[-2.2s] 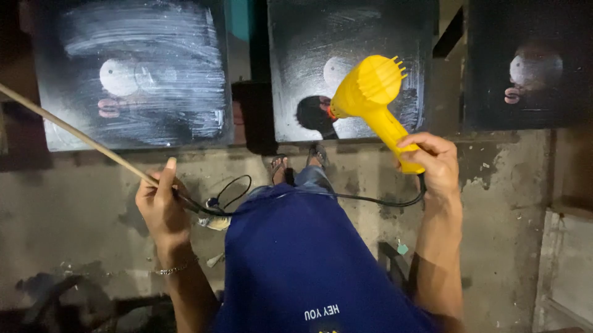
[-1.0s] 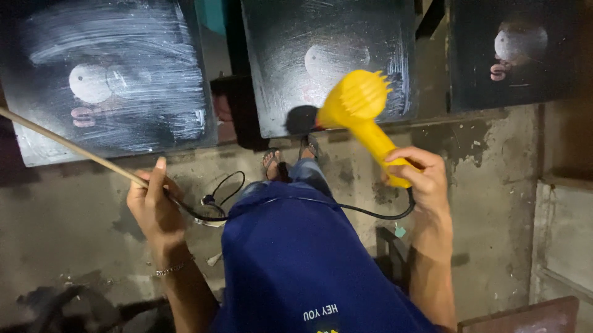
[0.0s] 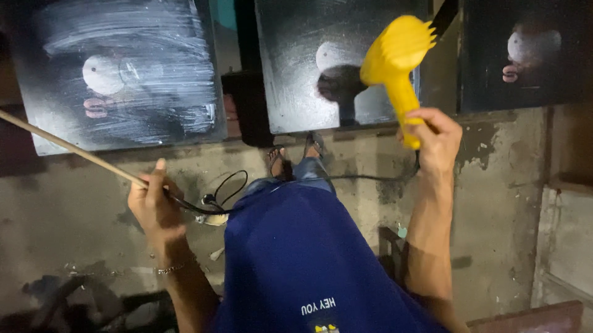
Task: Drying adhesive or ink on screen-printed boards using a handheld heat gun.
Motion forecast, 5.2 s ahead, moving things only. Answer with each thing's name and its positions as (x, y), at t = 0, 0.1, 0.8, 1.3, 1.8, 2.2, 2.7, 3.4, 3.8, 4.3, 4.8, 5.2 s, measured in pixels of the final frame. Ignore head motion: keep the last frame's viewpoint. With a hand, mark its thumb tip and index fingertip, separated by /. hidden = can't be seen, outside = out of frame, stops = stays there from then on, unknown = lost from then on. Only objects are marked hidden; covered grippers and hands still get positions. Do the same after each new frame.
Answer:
yellow heat gun: (397, 65) (404, 62) (424, 106) (466, 101) (456, 102) (463, 92) (458, 90) (476, 78) (463, 77) (473, 45) (464, 30) (472, 21)
beige extension cable: (78, 151) (72, 152) (89, 135) (95, 142) (98, 144) (100, 145) (100, 145) (123, 148) (138, 148) (147, 164) (167, 179) (186, 176)
left hand: (162, 162)/(163, 185) (157, 163)/(159, 188) (165, 147)/(165, 170) (169, 155)/(170, 177) (171, 152)/(171, 175) (172, 155)/(173, 179) (173, 155)/(173, 178) (193, 155)/(191, 178) (207, 157)/(207, 180) (213, 166)/(217, 187) (228, 175)/(233, 193) (244, 169)/(249, 188)
right hand: (403, 126)/(405, 114) (410, 124)/(412, 112) (430, 169)/(434, 158) (465, 160)/(463, 150) (465, 161)/(462, 152) (464, 150)/(461, 142) (456, 150)/(457, 141) (473, 139)/(476, 128) (471, 137)/(477, 126) (476, 110)/(479, 100) (482, 92)/(482, 80) (485, 85)/(488, 72)

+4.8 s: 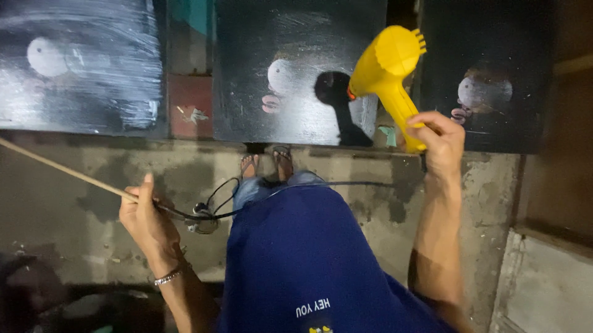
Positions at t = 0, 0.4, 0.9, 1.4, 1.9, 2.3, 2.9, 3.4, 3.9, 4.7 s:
yellow heat gun: (388, 71) (397, 64) (409, 52) (408, 52) (409, 27) (358, 59) (131, 34) outside outside outside
beige extension cable: (72, 172) (95, 172) (109, 171) (113, 173) (77, 196) outside outside outside outside outside
left hand: (148, 177)/(150, 196) (166, 173)/(168, 193) (176, 173)/(179, 192) (181, 175)/(185, 195) (149, 202)/(168, 219) (14, 226)/(49, 199) outside outside outside outside
right hand: (401, 132)/(402, 121) (406, 126)/(410, 114) (424, 109)/(426, 97) (428, 107)/(429, 95) (434, 83)/(428, 73) (372, 110)/(363, 79) (140, 100)/(157, 80) (19, 21)/(47, 6) outside outside

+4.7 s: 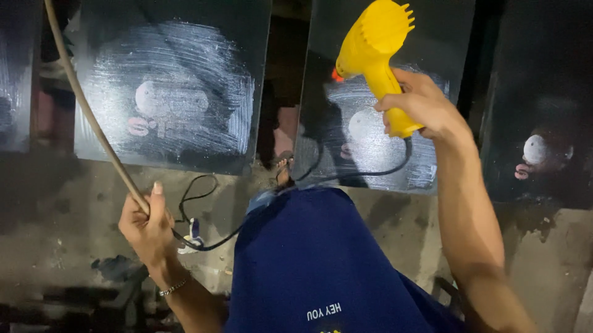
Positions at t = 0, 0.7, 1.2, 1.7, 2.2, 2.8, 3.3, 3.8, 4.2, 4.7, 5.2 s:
yellow heat gun: (373, 52) (389, 54) (389, 56) (405, 55) (402, 68) (422, 59) (425, 67) (443, 69) (461, 69) (470, 72) (480, 76)
beige extension cable: (90, 116) (56, 104) (61, 146) (62, 119) (68, 119) (70, 120) (79, 114) (121, 128) (152, 155) (197, 186) (223, 193)
left hand: (154, 188)/(162, 214) (139, 183)/(143, 209) (124, 178)/(134, 199) (133, 171)/(139, 197) (136, 159)/(139, 189) (135, 159)/(139, 182) (143, 156)/(148, 180) (185, 169)/(193, 195) (216, 192)/(227, 222) (257, 212)/(265, 239) (279, 217)/(285, 242)
right hand: (370, 109)/(376, 81) (388, 106)/(387, 88) (390, 106)/(388, 89) (403, 108)/(400, 86) (405, 116)/(400, 97) (420, 108)/(417, 87) (428, 117)/(423, 93) (449, 115)/(441, 91) (470, 116)/(459, 95) (489, 116)/(471, 87) (501, 121)/(485, 85)

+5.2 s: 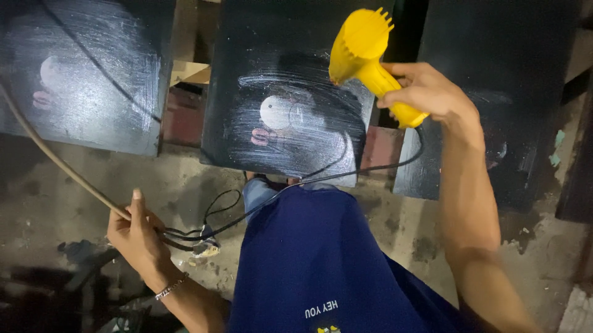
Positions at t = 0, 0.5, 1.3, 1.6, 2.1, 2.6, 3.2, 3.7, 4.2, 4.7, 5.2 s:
yellow heat gun: (362, 56) (383, 50) (402, 50) (403, 53) (323, 64) (234, 57) (224, 51) (241, 62) (250, 53) (251, 57) (269, 62)
beige extension cable: (54, 159) (65, 161) (83, 176) (84, 174) (28, 169) outside outside outside outside outside outside
left hand: (136, 191)/(144, 219) (144, 192)/(150, 220) (148, 195)/(154, 221) (149, 195)/(156, 221) (113, 199)/(121, 227) (39, 202)/(49, 230) (14, 182)/(23, 214) (23, 168)/(27, 193) (31, 166)/(34, 189) (29, 168)/(29, 189) (20, 160)/(18, 187)
right hand: (380, 103)/(376, 67) (393, 96)/(388, 70) (411, 97)/(409, 72) (410, 99)/(416, 68) (338, 108)/(336, 81) (244, 99)/(250, 74) (228, 97)/(242, 71) (248, 109)/(264, 78) (250, 99)/(266, 74) (249, 106)/(275, 73) (270, 107)/(286, 80)

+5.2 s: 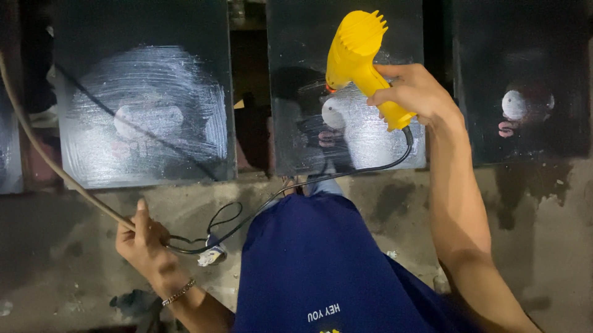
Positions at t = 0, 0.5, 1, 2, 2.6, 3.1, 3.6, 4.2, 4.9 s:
yellow heat gun: (358, 59) (380, 50) (389, 57) (436, 67) (463, 69) (462, 75) (434, 90) (339, 116) (318, 109)
beige extension cable: (48, 161) (63, 165) (81, 163) (168, 196) (211, 167) (218, 174) (204, 165) (119, 211) (80, 199)
left hand: (142, 202)/(145, 228) (144, 199)/(147, 226) (160, 196)/(166, 228) (234, 217)/(243, 237) (299, 209)/(304, 225) (300, 207)/(303, 227) (292, 209)/(295, 220) (226, 238)/(231, 263) (190, 232)/(188, 252)
right hand: (369, 99)/(369, 73) (381, 93)/(382, 69) (399, 99)/(403, 70) (455, 106)/(452, 72) (478, 108)/(478, 75) (484, 112)/(471, 82) (457, 131)/(447, 97) (369, 153)/(356, 115) (337, 149)/(334, 114)

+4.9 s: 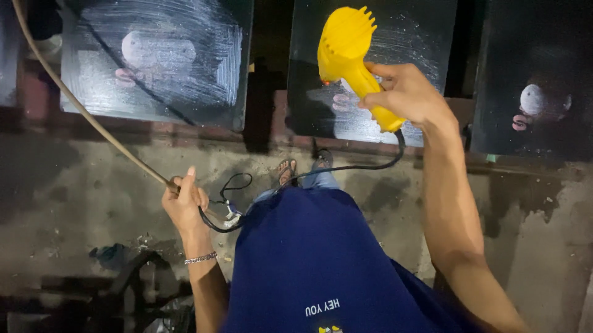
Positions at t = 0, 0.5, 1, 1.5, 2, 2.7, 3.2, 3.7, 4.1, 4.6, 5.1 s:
yellow heat gun: (347, 56) (364, 77) (392, 65) (403, 74) (414, 85) (418, 63) (433, 60) (435, 91) (439, 91) (447, 78) (444, 84)
beige extension cable: (82, 109) (87, 88) (98, 82) (94, 79) (97, 73) (95, 82) (101, 79) (121, 76) (127, 80) (128, 89) (131, 89)
left hand: (192, 170)/(188, 190) (199, 159)/(192, 177) (205, 151)/(200, 174) (201, 149)/(199, 172) (203, 146)/(197, 177) (199, 152)/(193, 172) (208, 151)/(199, 182) (217, 148)/(209, 175) (218, 150)/(214, 174) (219, 151)/(211, 181) (218, 151)/(210, 180)
right hand: (361, 100)/(361, 66) (385, 122)/(387, 86) (401, 112)/(407, 80) (416, 121)/(419, 87) (422, 129)/(429, 98) (418, 110)/(431, 80) (430, 107)/(441, 76) (442, 135)/(445, 104) (436, 134)/(447, 104) (437, 119)/(449, 92) (438, 124)/(445, 98)

